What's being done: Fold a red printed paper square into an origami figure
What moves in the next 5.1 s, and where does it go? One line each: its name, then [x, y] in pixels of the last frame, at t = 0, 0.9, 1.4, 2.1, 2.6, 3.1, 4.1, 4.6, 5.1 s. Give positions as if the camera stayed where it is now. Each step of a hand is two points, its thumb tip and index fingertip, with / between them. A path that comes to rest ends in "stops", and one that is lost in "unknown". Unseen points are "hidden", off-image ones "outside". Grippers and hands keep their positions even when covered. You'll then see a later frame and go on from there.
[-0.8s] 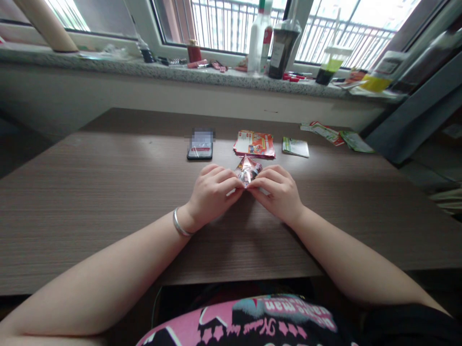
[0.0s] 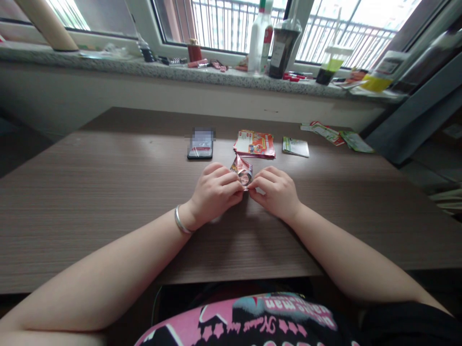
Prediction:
left hand: [243, 188]/[241, 192] [245, 189]/[240, 192] [246, 188]/[240, 191] [245, 189]/[239, 190] [235, 183]/[230, 184] [228, 169]/[230, 174] [235, 185]/[236, 186] [236, 187]/[234, 189] [234, 191]/[234, 186]
right hand: [249, 187]/[250, 191] [250, 185]/[251, 189] [250, 184]/[252, 189] [249, 186]/[252, 189] [256, 183]/[257, 187] [258, 181]/[260, 184] [258, 179]/[255, 181] [253, 193]/[251, 196] [253, 195]/[251, 198]

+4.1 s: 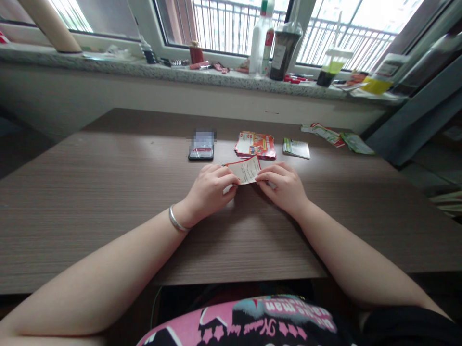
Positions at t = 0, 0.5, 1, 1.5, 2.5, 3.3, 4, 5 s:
left hand: [236, 186]/[237, 187] [237, 188]/[235, 190] [236, 192]/[235, 187] [240, 197]/[246, 194] [244, 207]/[252, 199] [242, 210]/[253, 199] [243, 210]/[250, 196] [239, 198]/[234, 190]
right hand: [259, 180]/[256, 182] [254, 194]/[252, 197] [254, 196]/[252, 199] [257, 191]/[254, 192] [260, 180]/[258, 181] [261, 177]/[261, 177] [258, 178]/[262, 180] [256, 187]/[256, 180]

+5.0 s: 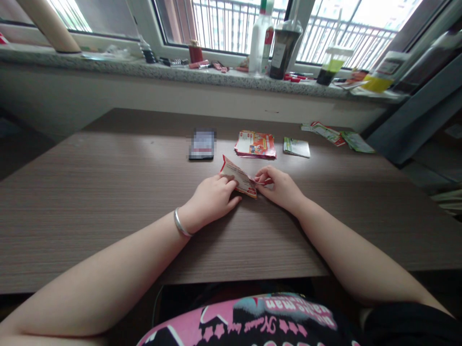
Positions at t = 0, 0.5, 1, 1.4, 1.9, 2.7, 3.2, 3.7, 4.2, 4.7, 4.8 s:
red printed paper square: [240, 179] [240, 179] [243, 187] [245, 188] [243, 184] [243, 179] [244, 179] [245, 175] stops
left hand: [240, 198]/[235, 189] [237, 193]/[238, 162] [247, 209]/[249, 164] [250, 201]/[249, 161] [241, 189]/[244, 165] [243, 184]/[246, 175] [244, 183]/[245, 179] [245, 182]/[243, 181] [245, 184]/[241, 185] [245, 185]/[245, 186] [246, 186]/[247, 187]
right hand: [256, 186]/[257, 179] [256, 185]/[255, 177] [255, 182]/[257, 176] [253, 185]/[256, 179] [255, 184]/[257, 182] [255, 181]/[250, 180] [256, 181]/[252, 181] [257, 181]/[251, 181] [257, 183]/[252, 183] stops

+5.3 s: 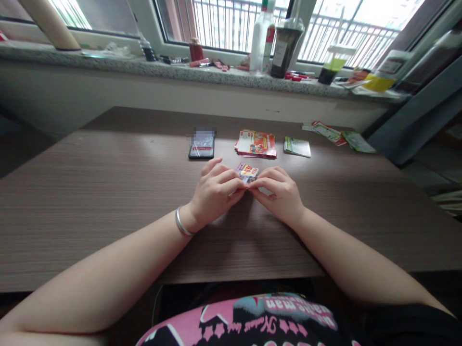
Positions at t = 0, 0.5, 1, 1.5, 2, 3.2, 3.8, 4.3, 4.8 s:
left hand: [245, 187]/[245, 189] [244, 188]/[243, 192] [245, 189]/[242, 194] [245, 190]/[243, 194] [245, 190]/[244, 194] [230, 177]/[234, 185] [230, 181]/[236, 189] [236, 183]/[242, 183] [236, 189]/[235, 191]
right hand: [251, 187]/[249, 189] [251, 188]/[250, 190] [250, 189]/[250, 190] [252, 184]/[252, 187] [252, 184]/[253, 187] [258, 179]/[257, 181] [259, 178]/[256, 179] [252, 194]/[252, 196] [254, 195]/[252, 196]

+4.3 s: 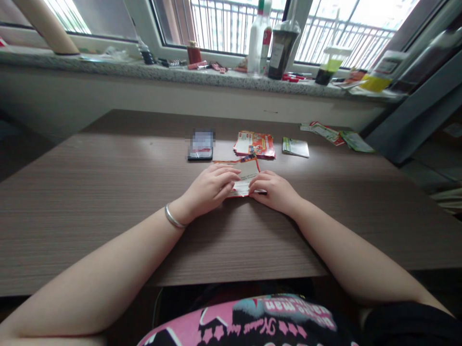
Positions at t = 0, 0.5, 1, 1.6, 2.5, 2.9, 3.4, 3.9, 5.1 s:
left hand: [234, 183]/[240, 183] [235, 189]/[233, 191] [238, 197]/[242, 196] [239, 198]/[246, 196] [241, 203]/[247, 201] [243, 209]/[252, 200] [243, 211]/[251, 200] [244, 211]/[251, 198] [245, 202]/[247, 190]
right hand: [251, 194]/[250, 197] [253, 195]/[251, 197] [257, 189]/[256, 191] [257, 184]/[257, 186] [260, 179]/[260, 180] [262, 178]/[260, 179] [260, 175]/[258, 177] stops

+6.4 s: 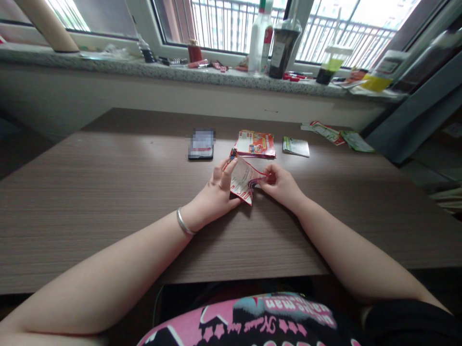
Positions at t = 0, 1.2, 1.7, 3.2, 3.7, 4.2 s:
left hand: [242, 199]/[238, 160] [248, 191]/[244, 182] [249, 188]/[246, 182] [246, 185]/[242, 185] stops
right hand: [256, 183]/[264, 178] [255, 186]/[255, 182] stops

